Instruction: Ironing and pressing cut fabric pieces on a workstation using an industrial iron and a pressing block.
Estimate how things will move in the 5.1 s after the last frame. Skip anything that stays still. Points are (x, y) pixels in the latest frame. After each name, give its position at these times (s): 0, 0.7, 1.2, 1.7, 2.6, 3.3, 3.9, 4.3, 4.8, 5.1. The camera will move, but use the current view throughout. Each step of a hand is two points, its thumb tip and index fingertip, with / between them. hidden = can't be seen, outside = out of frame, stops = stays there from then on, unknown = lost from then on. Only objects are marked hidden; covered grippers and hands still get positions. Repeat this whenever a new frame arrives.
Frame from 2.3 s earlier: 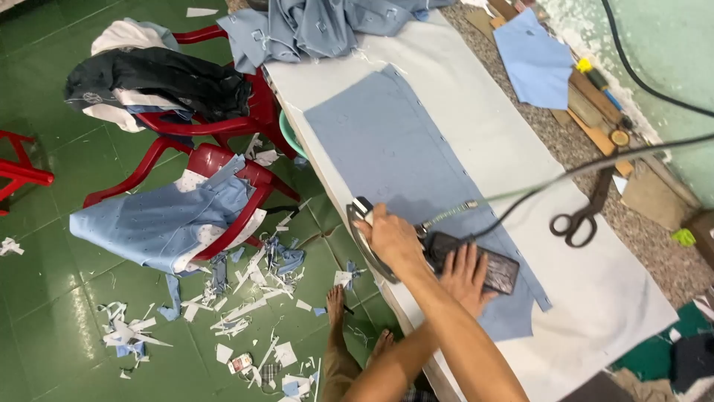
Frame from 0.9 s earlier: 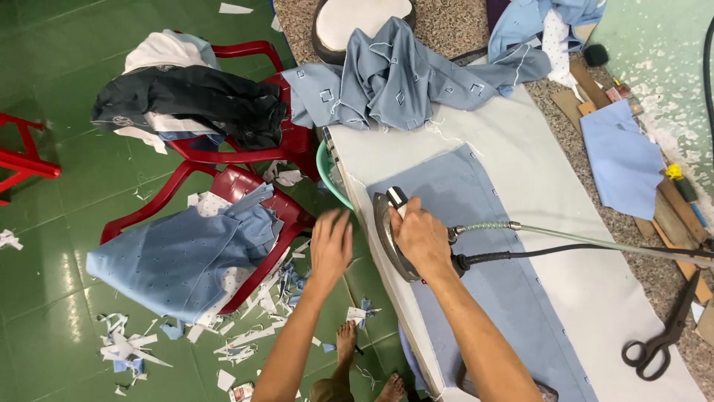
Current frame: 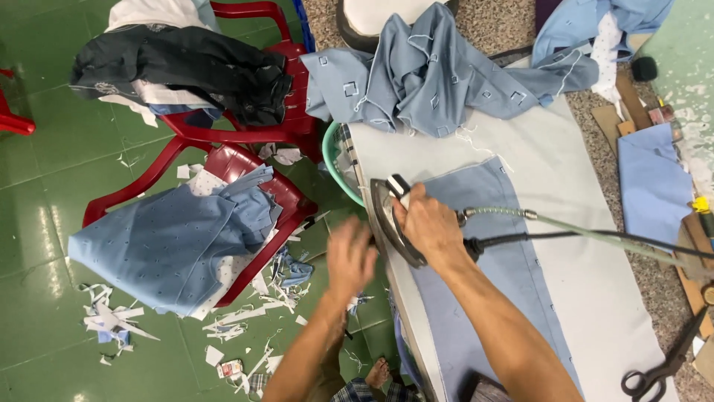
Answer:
industrial steam iron: (408, 223) (411, 246) (427, 200) (479, 175) (522, 270) outside (542, 378) (464, 288) (468, 323) (494, 400)
dark rectangular pressing block: (489, 391) outside (342, 240) (379, 204) (423, 190) (480, 305) (423, 215) (379, 178) (399, 201) (415, 252)
left hand: (374, 249)/(369, 227) outside (358, 266)/(358, 234) (398, 217)/(408, 196) (448, 221)/(468, 198) (502, 355)/(529, 341) (439, 246)/(459, 228) (375, 190)/(420, 185) (397, 223)/(432, 223) (419, 281)/(446, 281)
right hand: (390, 202)/(416, 205) (392, 219)/(415, 218) (407, 169)/(426, 174) (463, 145)/(475, 152) (525, 233)/(527, 250) outside (532, 360)/(538, 361) (438, 273)/(448, 263) (437, 308)/(455, 306) (464, 389)/(477, 383)

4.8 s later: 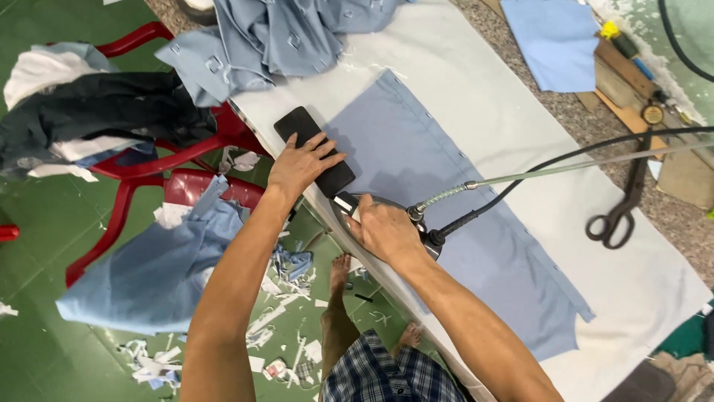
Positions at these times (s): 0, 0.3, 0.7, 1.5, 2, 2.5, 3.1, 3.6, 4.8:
industrial steam iron: (382, 227) (431, 286) (454, 314) (421, 265) (479, 250) (569, 354) (478, 278) (438, 300) (426, 310)
dark rectangular pressing block: (315, 151) (350, 193) (364, 217) (314, 148) (363, 169) (454, 248) (346, 195) (349, 188) (349, 188)
left hand: (310, 169)/(342, 157) (354, 215)/(379, 204) (371, 239)/(395, 229) (348, 164)/(324, 132) (365, 197)/(364, 156) (466, 282)/(480, 252) (344, 219)/(372, 186) (353, 242)/(350, 234) (527, 398)/(506, 356)
right hand: (347, 224)/(366, 217) (398, 286)/(413, 277) (424, 314)/(438, 308) (393, 262)/(411, 265) (467, 224)/(482, 236) (562, 332)/(577, 347) (446, 279)/(463, 274) (404, 304)/(416, 293) (387, 310)/(413, 299)

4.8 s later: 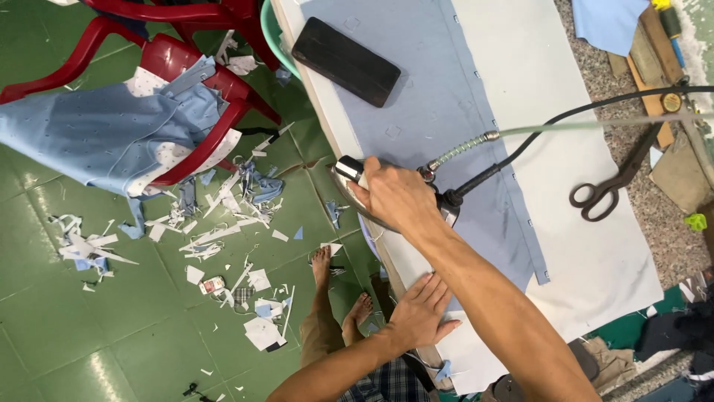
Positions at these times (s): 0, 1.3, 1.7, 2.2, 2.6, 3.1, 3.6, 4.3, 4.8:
industrial steam iron: (390, 195) (446, 271) (444, 291) (442, 290) (453, 269) (475, 230) (472, 304) (491, 317) (480, 240)
dark rectangular pressing block: (346, 61) (346, 61) (346, 61) (346, 61) (346, 61) (418, 115) (472, 171) (475, 170) (401, 86)
left hand: (461, 323)/(452, 283) (441, 370)/(452, 347) (408, 392)/(426, 376) (348, 297)/(360, 279) (361, 139)/(378, 101) (417, 143)/(452, 136) (474, 192)/(510, 186) (474, 190)/(509, 183) (414, 106)/(438, 78)
right hand: (349, 182)/(381, 182) (439, 276)/(455, 267) (441, 290)/(462, 293) (440, 289)/(465, 296) (451, 264)/(470, 271) (519, 205)/(515, 232) (532, 301)/(512, 326) (555, 312)/(533, 340) (495, 213)/(505, 234)

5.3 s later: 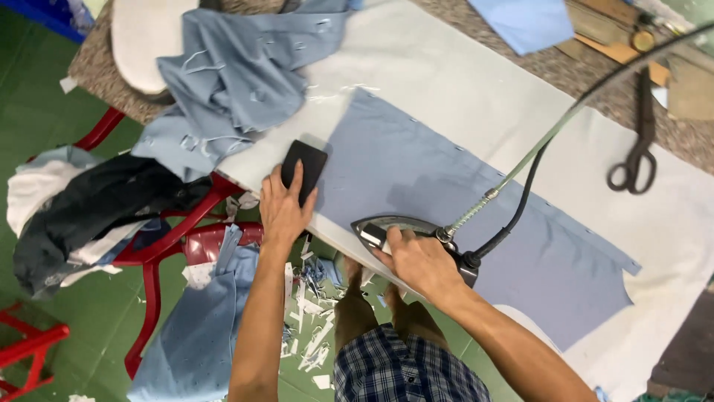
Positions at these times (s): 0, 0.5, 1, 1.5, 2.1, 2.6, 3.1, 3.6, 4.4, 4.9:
industrial steam iron: (411, 247) (386, 227) (547, 288) (588, 194) (527, 110) stops
dark rectangular pressing block: (298, 178) (282, 169) (419, 223) (484, 233) (448, 221) (446, 221) (412, 211) (351, 186) (277, 148) (279, 149)
large tailor's scissors: (641, 140) (641, 140) (641, 140) (641, 140) (641, 140) (639, 133) (630, 176) (527, 277) (291, 267) (294, 266)
left hand: (314, 187)/(300, 163) (302, 182)/(284, 155) (440, 251)/(459, 220) (517, 257)/(531, 233) (489, 245)/(486, 209) (475, 241)/(486, 213) (439, 230)/(445, 200) (369, 207)/(369, 172) (283, 164)/(269, 129) (283, 164)/(270, 129)
right hand: (374, 255)/(396, 245) (344, 229)/(368, 222) (567, 278)/(584, 284) (631, 176)/(648, 178) (561, 138)/(568, 107) (610, 174)/(626, 165) (619, 206)/(639, 200) (495, 308)/(496, 295) (283, 299)/(284, 298) (284, 297)/(292, 308)

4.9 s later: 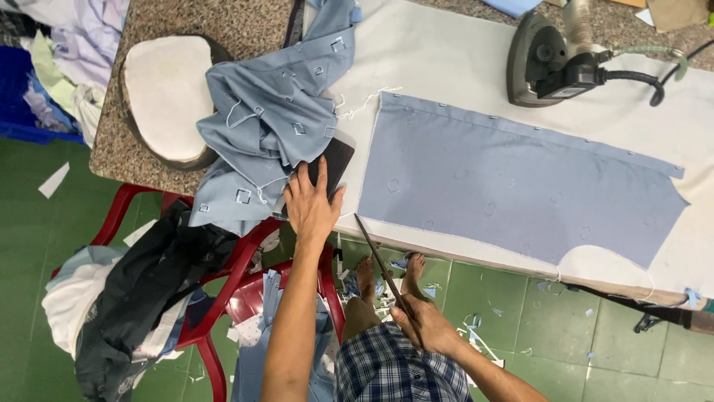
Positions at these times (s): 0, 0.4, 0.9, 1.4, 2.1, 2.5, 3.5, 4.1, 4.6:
industrial steam iron: (550, 60) (550, 60) (550, 60) (550, 60) (550, 60) (550, 60) (550, 60) (570, 55) (712, 107)
large tailor's scissors: (387, 279) (483, 307) (544, 337) (522, 310) (626, 323) (634, 317) (442, 43) (446, 51) (446, 51)
left hand: (343, 186)/(321, 157) (369, 194)/(356, 168) (508, 230)/(517, 193) (519, 235)/(530, 204) (513, 235)/(522, 206) (516, 234)/(524, 205) (403, 170)/(403, 151) (459, 155)/(436, 125) (441, 134)/(396, 121)
right hand: (391, 311)/(397, 320) (483, 343)/(461, 334) (534, 362)/(504, 355) (513, 325)/(480, 312) (617, 335)/(577, 336) (619, 328)/(588, 339) (461, 78)/(455, 55) (597, 31)/(592, 27) outside

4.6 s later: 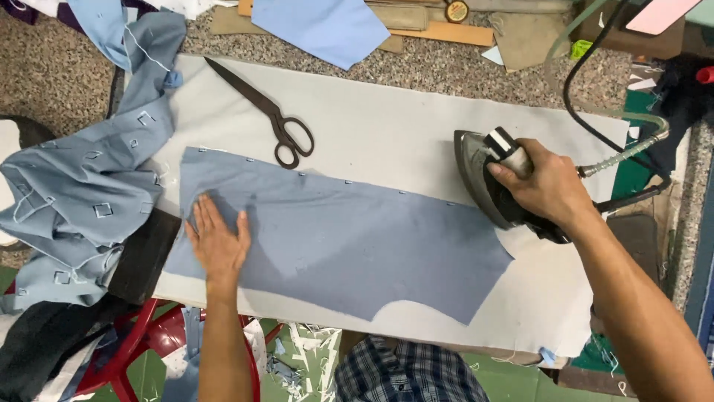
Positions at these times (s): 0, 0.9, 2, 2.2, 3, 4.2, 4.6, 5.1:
industrial steam iron: (505, 182) (447, 308) (473, 341) (475, 344) (542, 174) (537, 168) stops
dark rectangular pressing block: (145, 256) (156, 265) (357, 253) (358, 253) (447, 242) (414, 145) stops
blue shirt front panel: (340, 237) (339, 243) (339, 243) (339, 243) (339, 243) (339, 243) (345, 248) (386, 285)
left hand: (242, 212)/(204, 197) (178, 277)/(154, 256) (373, 274)/(368, 245) (374, 276)/(368, 246) (462, 246)/(454, 236) (269, 301)/(256, 281) (253, 290)/(226, 260) (272, 311)/(244, 283)
right hand: (493, 167)/(514, 148) (419, 327)/(434, 301) (451, 348)/(471, 337) (456, 355)/(475, 344) (531, 152)/(558, 144) (367, 401)/(370, 378) (437, 340)/(462, 303) (461, 332)/(481, 299)

